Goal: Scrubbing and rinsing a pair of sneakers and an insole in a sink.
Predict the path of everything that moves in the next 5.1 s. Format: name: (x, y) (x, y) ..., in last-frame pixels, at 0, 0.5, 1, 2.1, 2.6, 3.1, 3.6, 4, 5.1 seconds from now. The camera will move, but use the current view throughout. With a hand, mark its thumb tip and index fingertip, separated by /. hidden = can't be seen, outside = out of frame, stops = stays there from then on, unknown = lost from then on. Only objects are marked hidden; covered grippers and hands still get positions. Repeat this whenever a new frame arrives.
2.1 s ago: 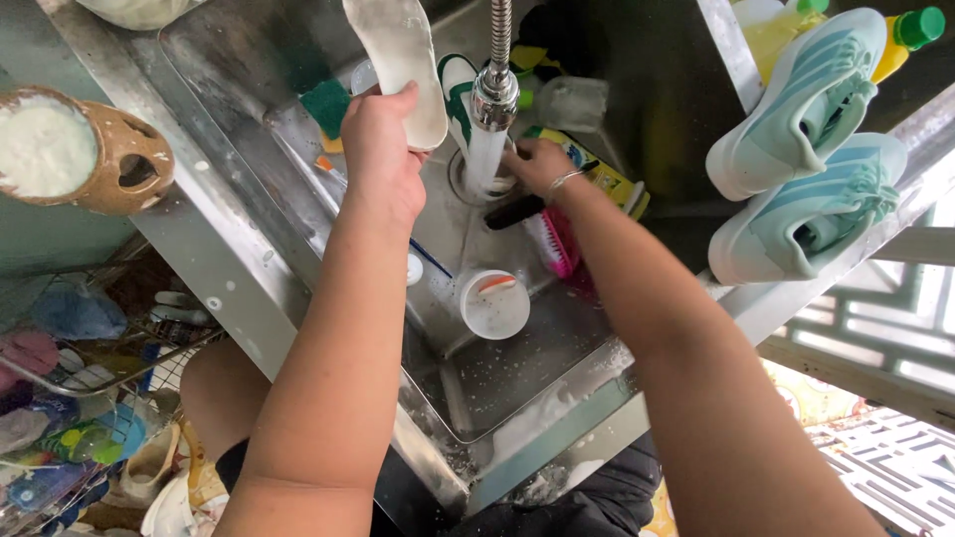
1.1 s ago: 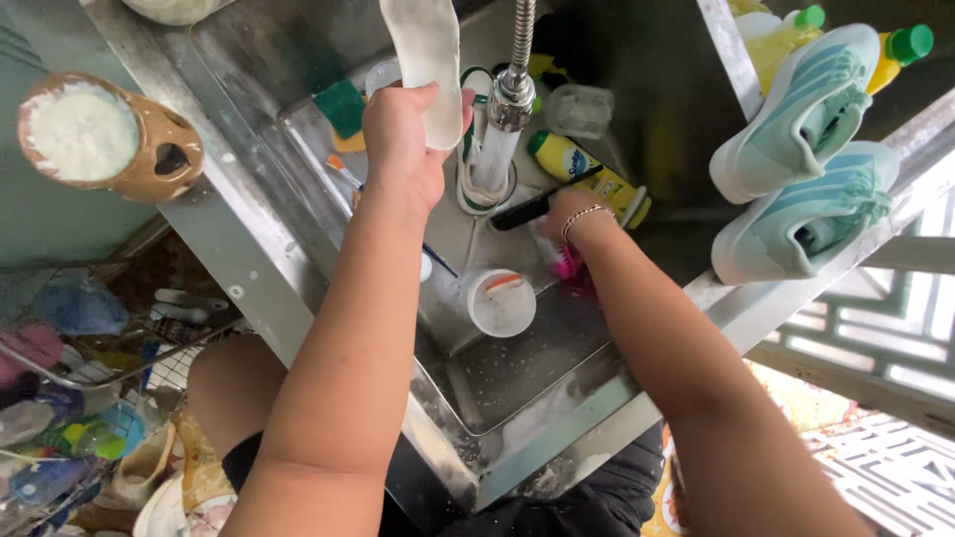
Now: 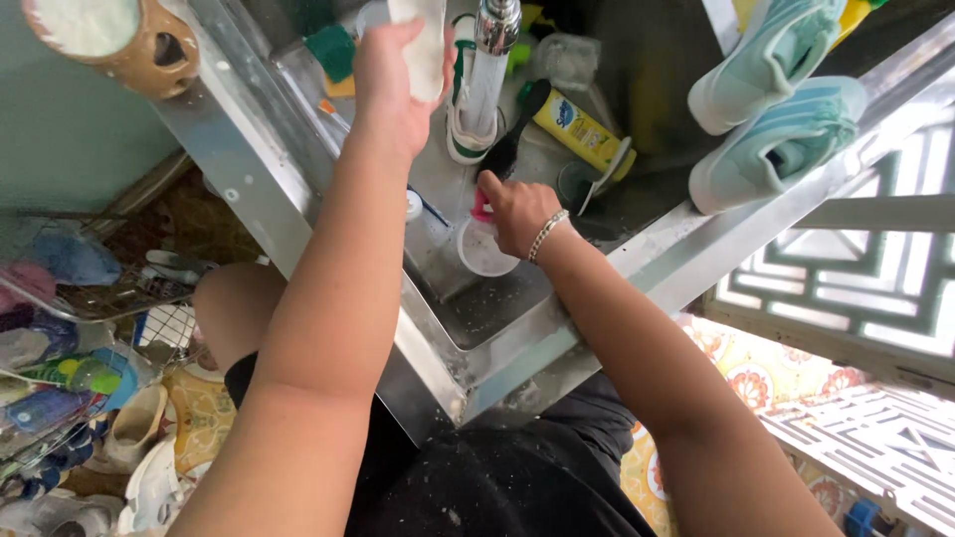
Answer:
white shoe insole: (421, 30) (400, 129) (424, 144) (432, 157) (517, 242) (553, 295) (552, 284) (552, 292) (558, 280)
pink scrub brush: (483, 203) (656, 180) (417, 169) outside (625, 231) (628, 344) (592, 351) (636, 307) (599, 359)
orange-handled brush: (529, 213) (574, 190) (528, 178) stops
left hand: (415, 23)/(433, 19) (347, 156)/(408, 141) (402, 169)/(438, 154) (412, 165)/(441, 160) (493, 278)/(505, 220) (535, 337)/(533, 277) (536, 330)/(530, 267) stops
right hand: (499, 230)/(489, 192) (603, 172)/(654, 133) (459, 152)/(485, 80) outside (663, 140)/(622, 134) (580, 307)/(601, 276) (572, 300)/(593, 279) (580, 275)/(602, 261) (583, 316)/(590, 288)

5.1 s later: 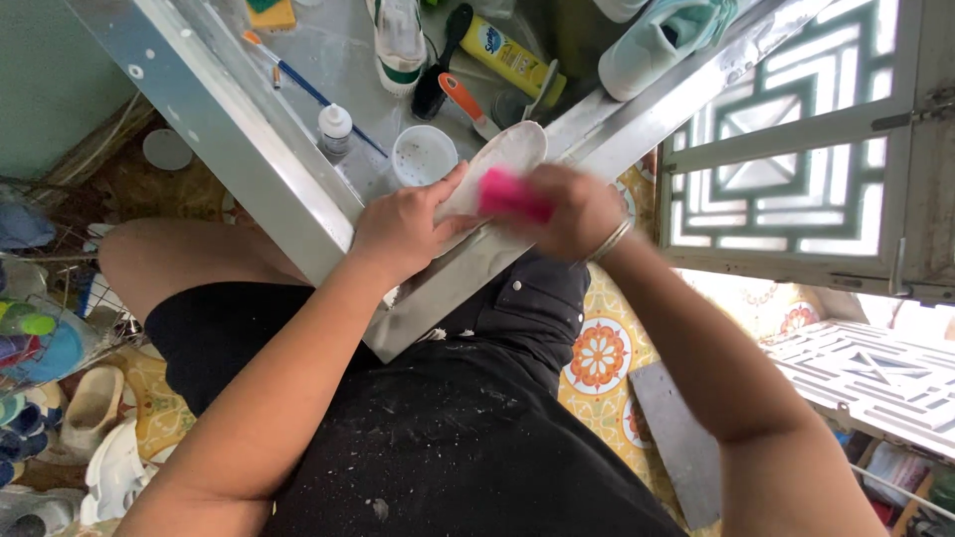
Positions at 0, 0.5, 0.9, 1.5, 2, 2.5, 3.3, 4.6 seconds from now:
white shoe insole: (489, 176) (485, 179) (489, 177) (490, 175) (490, 176) (487, 182) (485, 196) (485, 200)
pink scrub brush: (512, 197) (523, 181) (513, 198) (510, 203) (515, 189) (546, 160) (511, 176) (503, 171)
right hand: (518, 212)/(521, 183) (512, 204)/(531, 178) (515, 214)/(528, 187) (515, 224)/(528, 194) (506, 209)/(529, 185) (523, 199)/(540, 177) (509, 198)/(525, 174) (503, 184)/(520, 163)

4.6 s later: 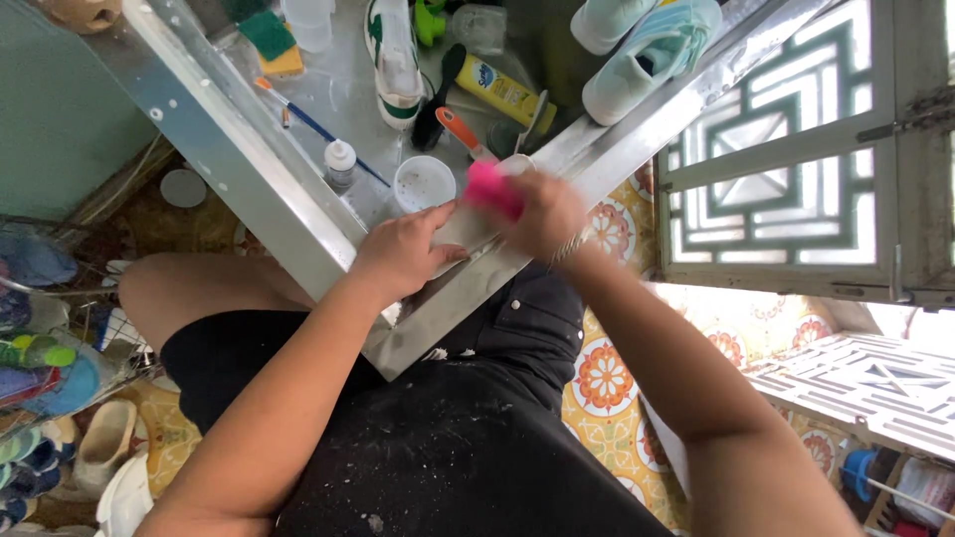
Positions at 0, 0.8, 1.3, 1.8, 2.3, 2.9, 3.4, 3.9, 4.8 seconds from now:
pink scrub brush: (491, 189) (484, 186) (481, 179) (492, 164) (506, 147) (479, 187) (509, 162) (540, 152) (534, 165)
right hand: (491, 202)/(507, 181) (488, 193)/(507, 175) (483, 192)/(505, 171) (484, 186)/(509, 167) (488, 181)/(505, 164) (481, 200)/(503, 176) (495, 192)/(514, 171) (515, 189)/(531, 167) (522, 203)/(532, 173)

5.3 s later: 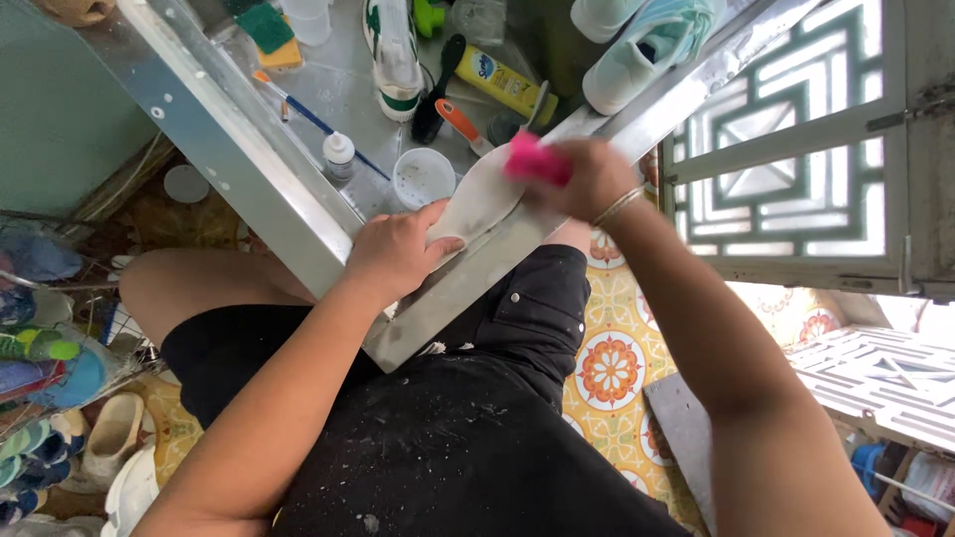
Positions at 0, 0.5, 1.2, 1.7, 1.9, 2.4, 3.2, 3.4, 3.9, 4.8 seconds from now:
white shoe insole: (477, 200) (471, 209) (476, 208) (477, 205) (469, 217) (464, 220) (469, 211) (474, 200) (474, 190) (485, 178)
pink scrub brush: (536, 161) (480, 191) (514, 142) (521, 140) (484, 178) (473, 190) (488, 187) (521, 164) (501, 191) (504, 193)
left hand: (462, 244)/(446, 205) (459, 247)/(443, 219) (460, 247)/(447, 209) (459, 248)/(449, 208) (461, 249)/(451, 206) (458, 245)/(449, 203) (461, 241)/(443, 206) (462, 240)/(446, 208) (458, 237)/(440, 192) (473, 243)/(470, 177)
right hand: (526, 196)/(537, 169) (484, 205)/(490, 175) (483, 177)/(509, 162) (499, 171)/(520, 152) (483, 196)/(499, 169) (475, 198)/(490, 178) (486, 204)/(502, 183) (498, 198)/(512, 180) (497, 213)/(506, 186) (496, 212)/(512, 183)

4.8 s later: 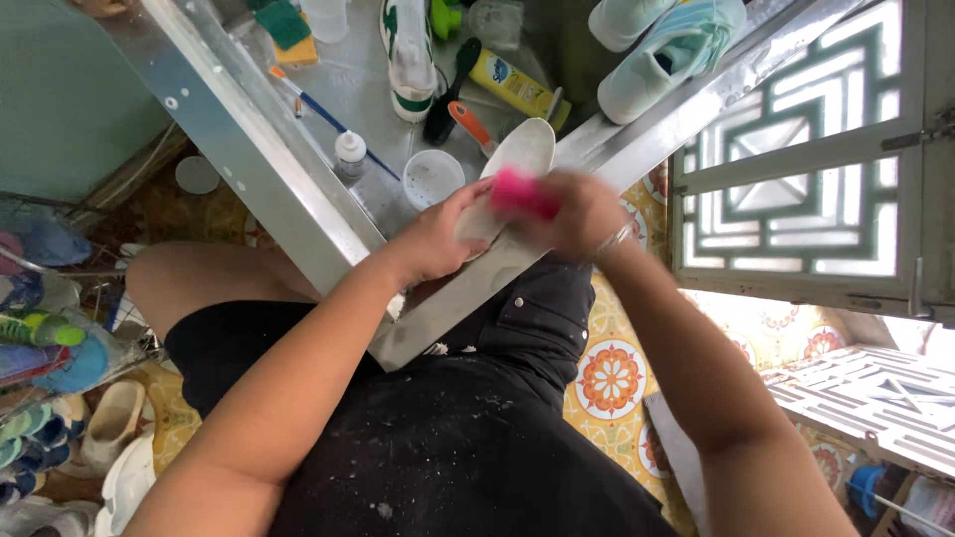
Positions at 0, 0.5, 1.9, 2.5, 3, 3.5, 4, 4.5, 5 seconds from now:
pink scrub brush: (524, 195) (502, 223) (514, 212) (500, 226) (512, 188) (534, 173) (492, 222) (509, 203) (555, 172)
right hand: (515, 214)/(532, 186) (503, 240)/(507, 210) (510, 232)/(530, 202) (503, 235)/(510, 207) (501, 218)/(515, 196) (513, 210)/(528, 186) (498, 235)/(510, 216) (503, 226)/(518, 201) (525, 212)/(544, 195)

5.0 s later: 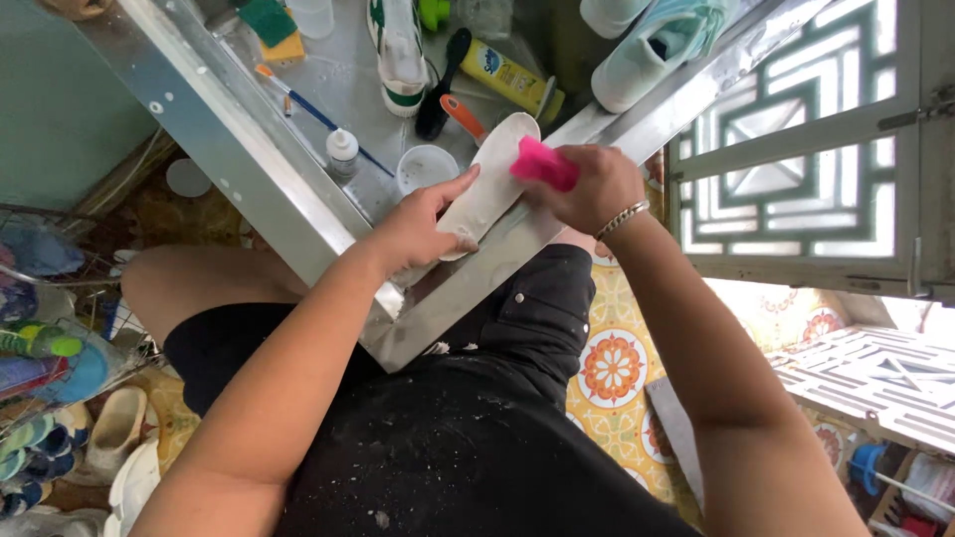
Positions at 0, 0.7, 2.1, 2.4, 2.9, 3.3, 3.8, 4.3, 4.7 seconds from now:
white shoe insole: (486, 182) (494, 178) (486, 183) (488, 188) (486, 186) (487, 196) (481, 201) (479, 204) (488, 195)
pink scrub brush: (543, 164) (502, 211) (545, 139) (543, 145) (482, 195) (532, 137) (491, 178) (498, 163) (530, 136)
left hand: (472, 251)/(477, 165) (473, 252)/(478, 163) (470, 238)/(481, 165) (463, 241)/(468, 212) (455, 247)/(465, 236) (466, 247)/(495, 221) stops
right hand: (514, 207)/(533, 188) (496, 223)/(515, 199) (517, 174)/(529, 163) (516, 170)/(535, 159) (483, 214)/(493, 186) (508, 166)/(531, 149) (493, 190)/(509, 169) (492, 177)/(515, 159) (506, 171)/(522, 150)

